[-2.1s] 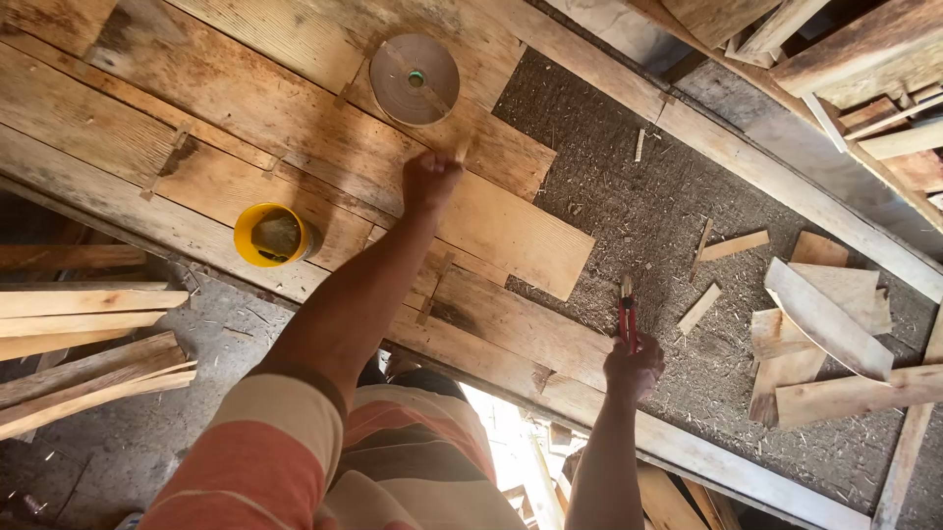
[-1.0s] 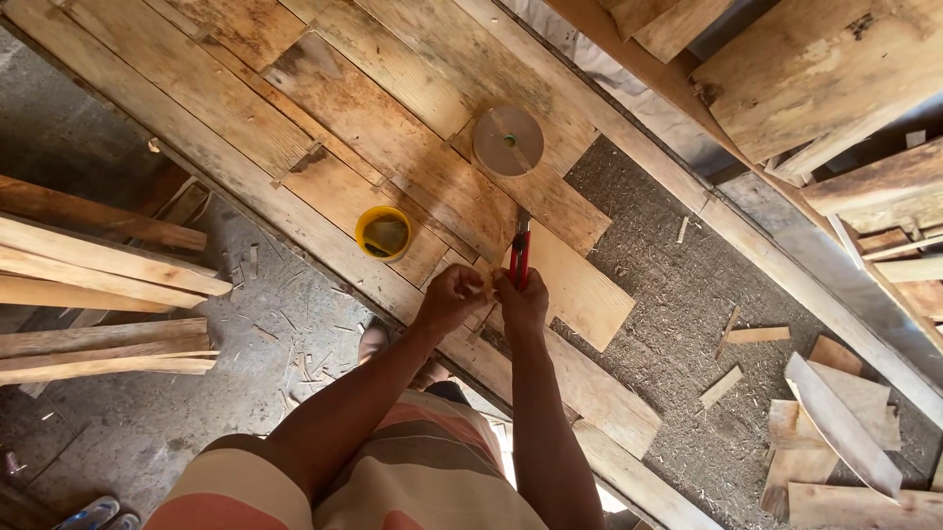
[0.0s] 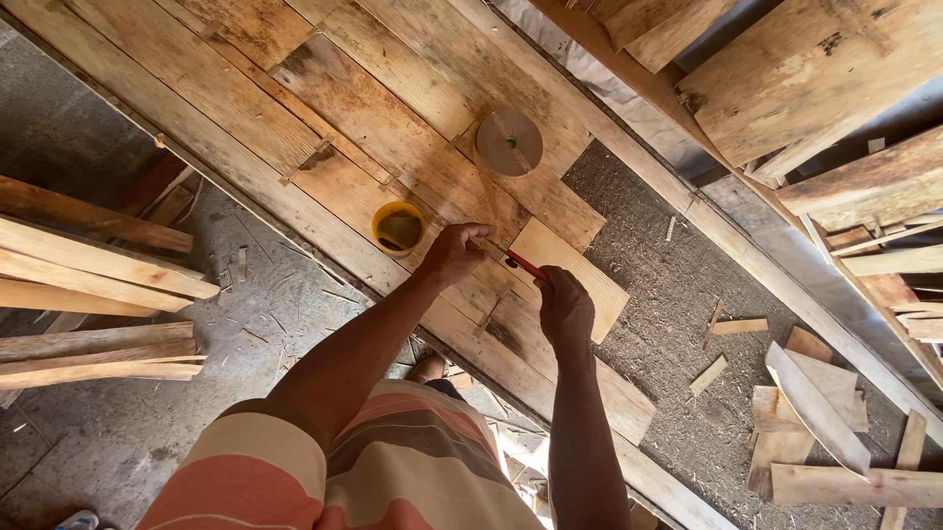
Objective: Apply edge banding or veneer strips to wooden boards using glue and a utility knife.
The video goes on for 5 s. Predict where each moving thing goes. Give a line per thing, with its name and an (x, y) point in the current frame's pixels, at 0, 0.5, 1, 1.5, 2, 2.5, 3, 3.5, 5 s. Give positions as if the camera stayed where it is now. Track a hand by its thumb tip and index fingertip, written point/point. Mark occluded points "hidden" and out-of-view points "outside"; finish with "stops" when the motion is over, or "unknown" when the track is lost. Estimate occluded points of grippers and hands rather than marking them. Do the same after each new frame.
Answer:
red utility knife: (526, 265) (516, 266) (507, 263) (573, 278) (666, 344) (664, 357) stops
short strip of brown paper tape: (489, 247) (488, 250) (486, 251) (488, 236) (483, 297) (492, 303) (419, 262) (399, 262) (420, 235)
left hand: (487, 253)/(492, 229) (485, 253)/(494, 238) (484, 256)/(490, 240) (487, 257)/(493, 218) (484, 302)/(479, 290) (493, 308)/(488, 306) (421, 260)/(416, 258) (380, 255)/(380, 254) (413, 234)/(375, 221)
right hand: (537, 277)/(540, 272) (528, 276)/(531, 272) (525, 273)/(526, 278) (584, 297)/(571, 271) (661, 365)/(662, 368) (509, 307)/(504, 290) (425, 264)/(421, 264) (413, 265)/(418, 271) (411, 243)/(433, 235)

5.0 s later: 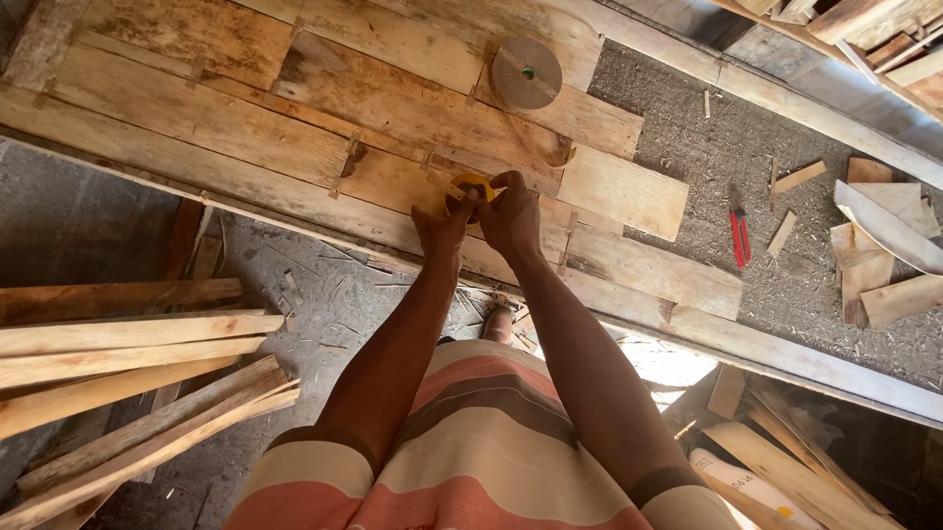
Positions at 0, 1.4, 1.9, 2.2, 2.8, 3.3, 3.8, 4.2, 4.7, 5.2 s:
short strip of brown paper tape: (480, 191) (479, 187) (490, 191) (467, 164) (466, 180) (458, 180) (423, 151) (455, 185) (421, 165) (446, 275)
left hand: (473, 193)/(427, 196) (473, 189)/(427, 200) (468, 184)/(422, 198) (423, 165)/(395, 168) (452, 178)/(434, 162) (448, 180)/(437, 159) (413, 144)/(396, 130) (449, 185)/(435, 168) (398, 162)/(387, 154) (417, 277)/(411, 272)
right hand: (481, 200)/(497, 185) (484, 196)/(497, 178) (501, 196)/(513, 178) (499, 161)/(507, 143) (496, 191)/(510, 168) (467, 239)/(460, 186) (489, 218)/(501, 166) (491, 224)/(474, 174) (480, 226)/(471, 187) (481, 270)/(470, 269)

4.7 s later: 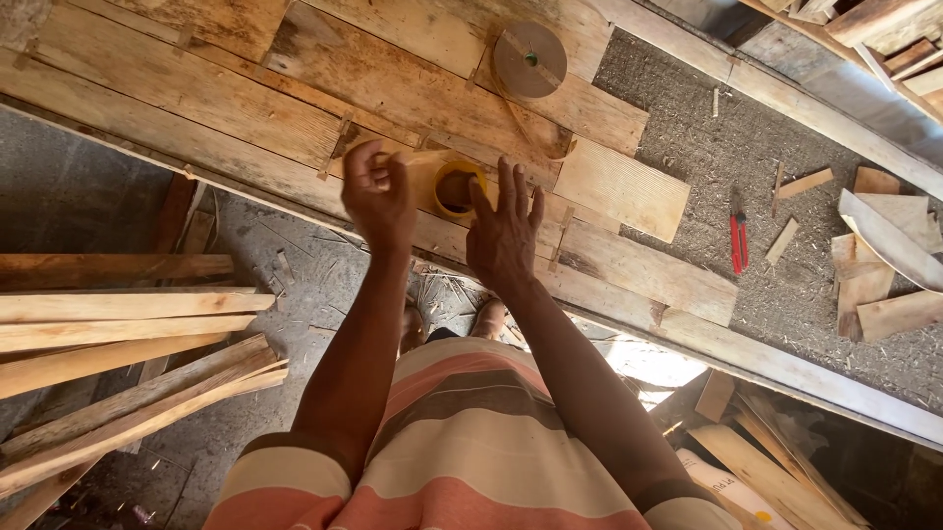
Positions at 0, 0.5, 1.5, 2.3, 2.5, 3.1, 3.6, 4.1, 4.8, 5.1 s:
short strip of brown paper tape: (421, 158) (442, 272) (499, 235) (498, 230) stops
left hand: (398, 153)/(387, 144) (412, 272)/(406, 266) (497, 242)/(495, 247) (490, 239)/(487, 243) (498, 233)/(487, 245) (491, 231)/(478, 244) (484, 235)/(477, 243) (487, 235)/(481, 244) stops
right hand: (479, 224)/(472, 183) (479, 269)/(467, 266) (509, 220)/(509, 221) (499, 217)/(505, 217) (499, 218)/(504, 219) (499, 218)/(505, 217) (501, 218)/(509, 216) (490, 221)/(511, 212) (492, 216)/(510, 212) (487, 225)/(510, 210)

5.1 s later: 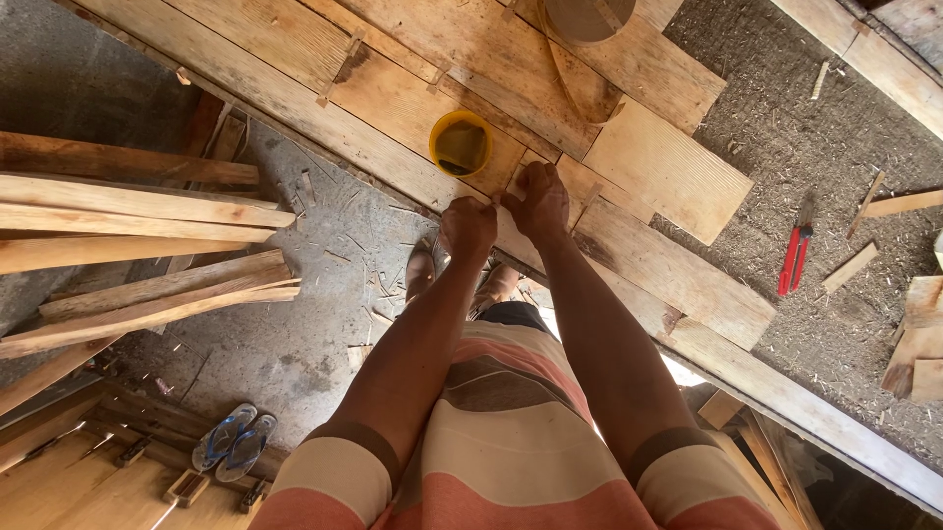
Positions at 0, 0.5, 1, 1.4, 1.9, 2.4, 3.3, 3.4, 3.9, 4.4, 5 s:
red utility knife: (796, 252) (796, 252) (796, 252) (796, 252) (796, 252) (796, 252) (796, 252) (808, 244) (804, 248) (840, 252) (585, 222)
left hand: (496, 201)/(486, 215) (501, 196)/(481, 220) (497, 199)/(479, 217) (503, 201)/(484, 228) (496, 210)/(486, 224) (497, 201)/(482, 218) (504, 205)/(479, 219) (503, 202)/(481, 227) (491, 218)/(482, 221) (487, 214)/(481, 216) (480, 213)/(481, 213)
right hand: (493, 197)/(522, 184) (494, 197)/(523, 184) (498, 206)/(522, 186) (495, 194)/(524, 182) (495, 196)/(523, 184) (510, 187)/(525, 183) (780, 257)/(824, 251) (787, 267)/(836, 261) (782, 270)/(802, 273) (824, 275)/(814, 266) (594, 244)/(578, 237)

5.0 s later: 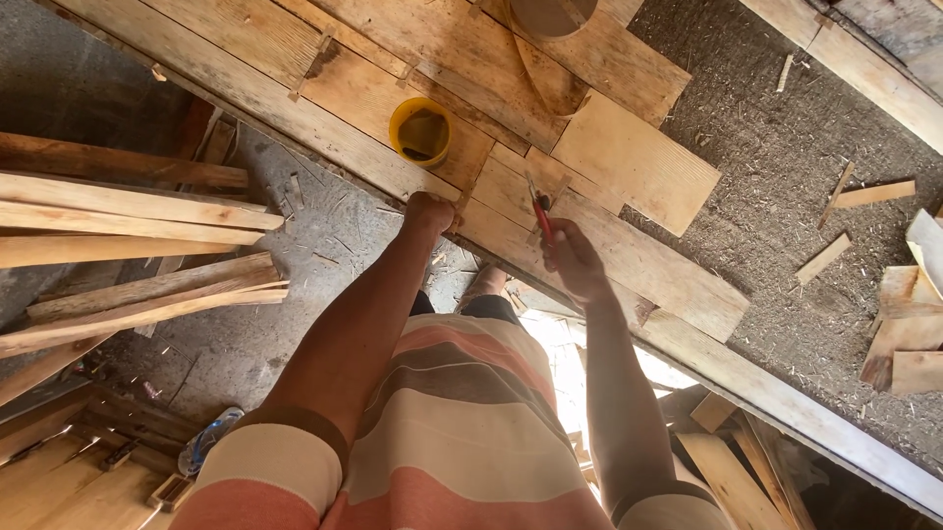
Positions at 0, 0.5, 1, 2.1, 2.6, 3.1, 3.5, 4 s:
red utility knife: (541, 212) (494, 207) (488, 208) (479, 208) (583, 213) (698, 277) (686, 275) (686, 275)
short strip of brown paper tape: (469, 193) (468, 189) (469, 190) (468, 188) (450, 198) (455, 193) stops
left hand: (452, 208)/(453, 209) (453, 212)/(456, 211) (456, 211)/(458, 210) (457, 209)/(459, 208) (451, 188)/(451, 197) (462, 186)/(432, 185) stops
right hand: (554, 236)/(540, 228) (506, 225)/(510, 205) (504, 225)/(505, 204) (497, 221)/(499, 202) (591, 225)/(588, 218) (692, 277)/(705, 290) (668, 263)/(707, 282) (479, 188)/(532, 150)

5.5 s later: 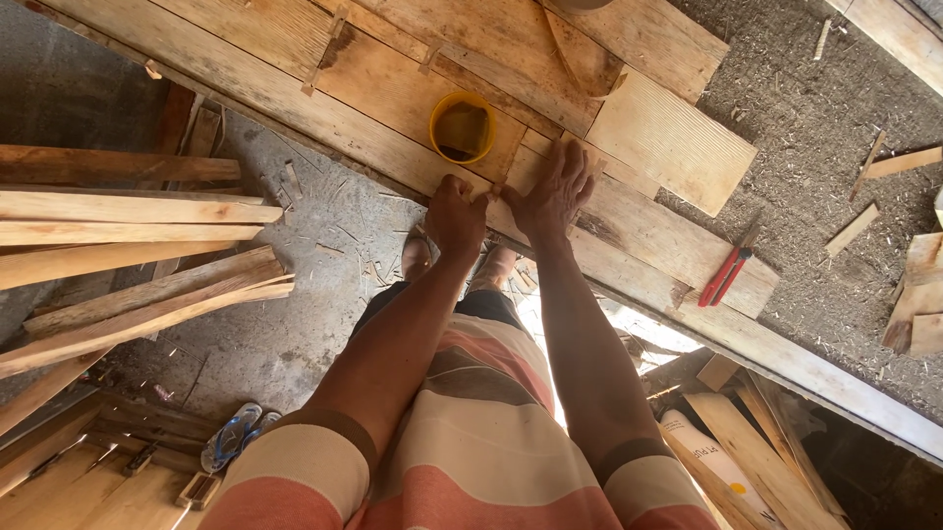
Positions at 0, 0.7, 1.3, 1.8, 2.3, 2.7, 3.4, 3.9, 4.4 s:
short strip of brown paper tape: (483, 193) (473, 190) (511, 193) (519, 148) (522, 129) stops
left hand: (492, 196)/(465, 188) (465, 189)/(466, 184) (508, 198)/(509, 195) (523, 158)/(515, 165) (517, 142)/(513, 149) (513, 138)/(506, 149) (511, 145)/(507, 152) stops
right hand: (496, 192)/(562, 139) (503, 181)/(574, 132) (517, 190)/(516, 187) (532, 140)/(532, 143) (531, 118)/(534, 116) (535, 116)/(538, 116) (535, 114)/(537, 116) (533, 119)/(537, 118) (542, 112)/(549, 107)

